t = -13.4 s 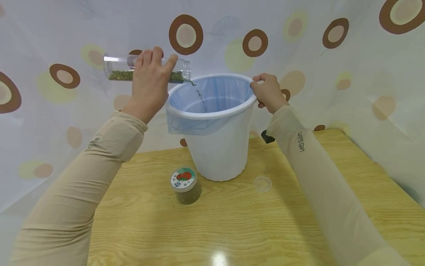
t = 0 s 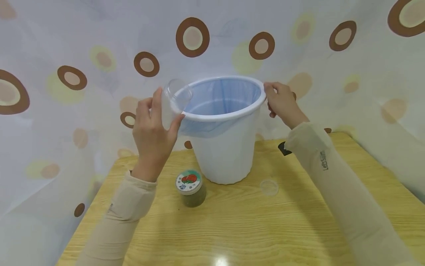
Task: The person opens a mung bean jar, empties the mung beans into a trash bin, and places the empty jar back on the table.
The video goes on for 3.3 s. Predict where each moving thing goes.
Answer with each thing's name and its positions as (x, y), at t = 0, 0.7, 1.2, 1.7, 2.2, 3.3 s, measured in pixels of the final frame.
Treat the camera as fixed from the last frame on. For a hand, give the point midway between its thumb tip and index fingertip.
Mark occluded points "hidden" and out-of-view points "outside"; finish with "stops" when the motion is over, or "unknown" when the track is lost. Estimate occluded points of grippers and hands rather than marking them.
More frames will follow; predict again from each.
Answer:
tall clear plastic jar: (172, 105) (180, 127) (201, 143) (231, 165) (241, 177) (245, 180)
left hand: (179, 103) (187, 121) (210, 141) (238, 161) (245, 171) (251, 173)
right hand: (267, 87) (274, 105) (277, 116) (280, 126) (281, 133) (280, 138)

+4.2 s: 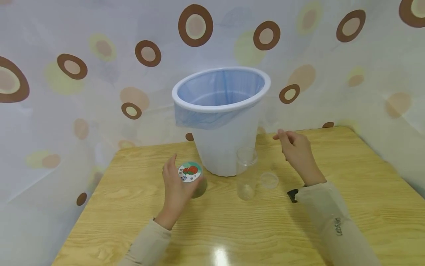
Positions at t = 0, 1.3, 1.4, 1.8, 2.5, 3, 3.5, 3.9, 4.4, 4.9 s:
short wide clear jar of mung beans: (195, 185) (193, 185) (193, 184) (192, 180) (202, 174) (215, 173) (221, 178) (223, 181) (226, 183) (228, 184)
round lid with orange fruit label: (189, 172) (190, 173) (191, 172) (191, 170) (202, 162) (218, 159) (226, 164) (231, 167) (234, 171) (234, 172)
left hand: (196, 164) (194, 173) (194, 172) (198, 172) (208, 167) (223, 165) (229, 168) (235, 171) (237, 174) (237, 176)
right hand: (278, 134) (278, 139) (278, 139) (277, 139) (282, 134) (279, 133) (245, 154) (231, 166) (231, 167) (231, 170)

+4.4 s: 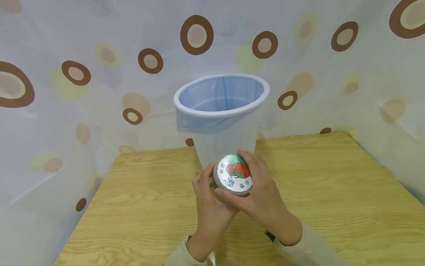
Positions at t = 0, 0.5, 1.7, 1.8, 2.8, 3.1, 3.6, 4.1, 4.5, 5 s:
short wide clear jar of mung beans: (226, 186) (228, 187) (229, 186) (229, 186) (245, 200) (241, 193) (229, 188) (233, 189) (238, 190) (234, 184)
round lid with orange fruit label: (234, 174) (235, 174) (235, 173) (235, 173) (248, 183) (245, 179) (237, 177) (244, 179) (255, 179) (264, 168)
left hand: (237, 177) (238, 179) (236, 176) (237, 176) (250, 187) (248, 183) (238, 177) (245, 183) (248, 184) (241, 180)
right hand: (232, 169) (232, 173) (237, 170) (238, 169) (251, 178) (250, 176) (235, 175) (240, 175) (250, 174) (259, 162)

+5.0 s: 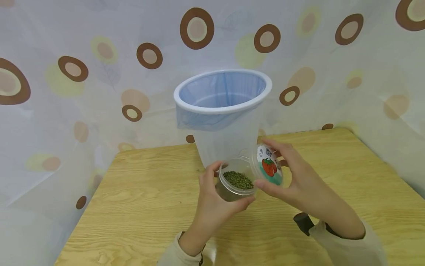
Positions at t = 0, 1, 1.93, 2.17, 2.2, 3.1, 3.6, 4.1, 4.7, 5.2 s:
short wide clear jar of mung beans: (236, 182) (195, 158) (187, 154) (187, 155) (187, 155) (188, 156) stops
round lid with orange fruit label: (268, 166) (241, 181) (213, 196) (209, 197) (209, 197) (208, 203) (208, 203) stops
left hand: (243, 178) (202, 156) (194, 151) (193, 151) (194, 152) (194, 153) (195, 154) (197, 153) stops
right hand: (262, 160) (239, 178) (212, 195) (210, 193) (210, 193) (212, 200) (214, 204) (214, 206) (224, 208) (239, 172)

